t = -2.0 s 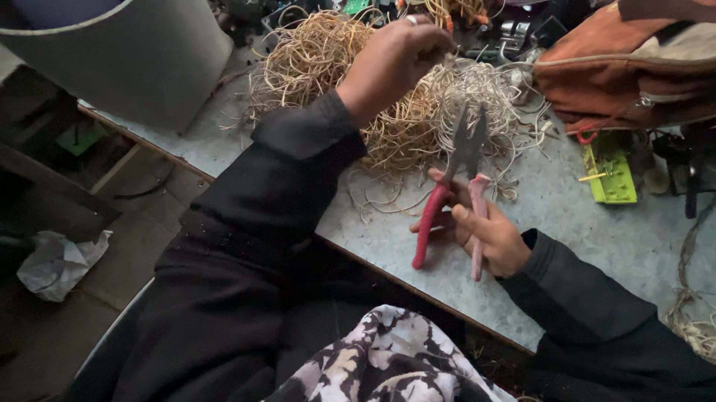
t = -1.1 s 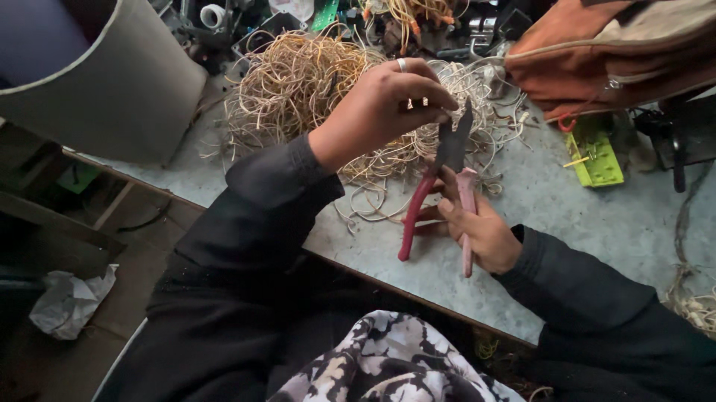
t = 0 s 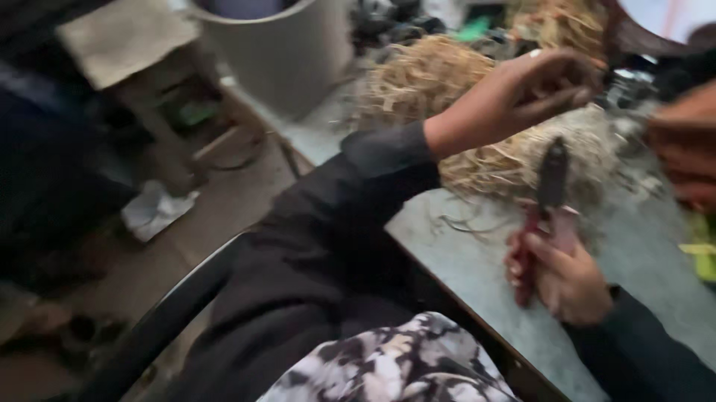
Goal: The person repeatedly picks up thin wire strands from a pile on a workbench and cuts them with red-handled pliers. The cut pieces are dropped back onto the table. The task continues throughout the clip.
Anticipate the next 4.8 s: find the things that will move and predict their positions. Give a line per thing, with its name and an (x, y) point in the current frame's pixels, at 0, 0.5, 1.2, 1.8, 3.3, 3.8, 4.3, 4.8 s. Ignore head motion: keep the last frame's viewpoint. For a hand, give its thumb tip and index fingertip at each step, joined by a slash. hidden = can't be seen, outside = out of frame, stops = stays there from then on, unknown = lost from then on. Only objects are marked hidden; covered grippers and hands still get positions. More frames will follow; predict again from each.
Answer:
red-handled pliers: (548, 210) (537, 206) (506, 228) (533, 218) (574, 208) (580, 205) (565, 216) (566, 206)
short thin wire strand: hidden hidden hidden (559, 145) (610, 162) (611, 161) hidden hidden
left hand: (580, 105)/(589, 82) outside (621, 131)/(635, 131) (564, 147)/(574, 135) (602, 159)/(623, 154) (602, 154)/(618, 148) (577, 154)/(592, 146) (574, 155)/(583, 146)
right hand: (537, 240)/(526, 213) (533, 225)/(528, 208) (511, 262)/(499, 233) (533, 250)/(529, 218) (565, 237)/(573, 199) (570, 235)/(583, 194) (565, 218)/(554, 216) (549, 217)/(547, 209)

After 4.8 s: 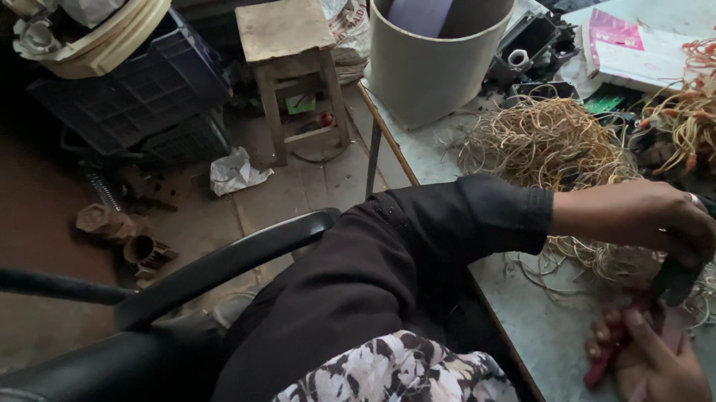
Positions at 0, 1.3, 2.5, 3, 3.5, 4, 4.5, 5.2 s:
red-handled pliers: (658, 308) (652, 297) (662, 308) (660, 303) (665, 303) (670, 303) (670, 303) (680, 303)
left hand: (689, 259)/(703, 253) (695, 264)/outside outside outside outside (653, 253)/(664, 231) (679, 235)/(678, 224) (685, 229)/(702, 223)
right hand: (634, 313)/(633, 305) (642, 307)/(632, 286) (643, 318)/(632, 313) (635, 326)/(642, 311) (639, 339)/(654, 309) (652, 337)/(658, 307) (650, 337)/(654, 310) (655, 345)/(664, 310)

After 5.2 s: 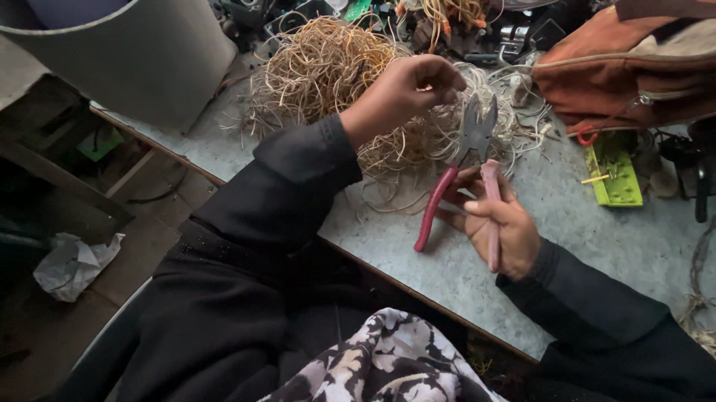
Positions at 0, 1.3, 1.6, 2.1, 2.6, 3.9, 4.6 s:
red-handled pliers: (471, 164) (467, 173) (459, 177) (469, 170) (475, 169) (478, 180) (477, 180)
short thin wire strand: (461, 95) (468, 79) (474, 87) (478, 123) (478, 121) (473, 128) hidden
left hand: (450, 97)/(458, 85) (459, 79)/(466, 66) (467, 91)/(478, 77) (470, 124)/(481, 114) (470, 123)/(481, 114) (468, 135)/(478, 123) (472, 131)/(478, 123)
right hand: (473, 208)/(465, 176) (471, 223)/(470, 190) (465, 229)/(461, 196) (474, 216)/(465, 183) (479, 212)/(461, 180) (472, 204)/(467, 188) (481, 186)/(457, 198)

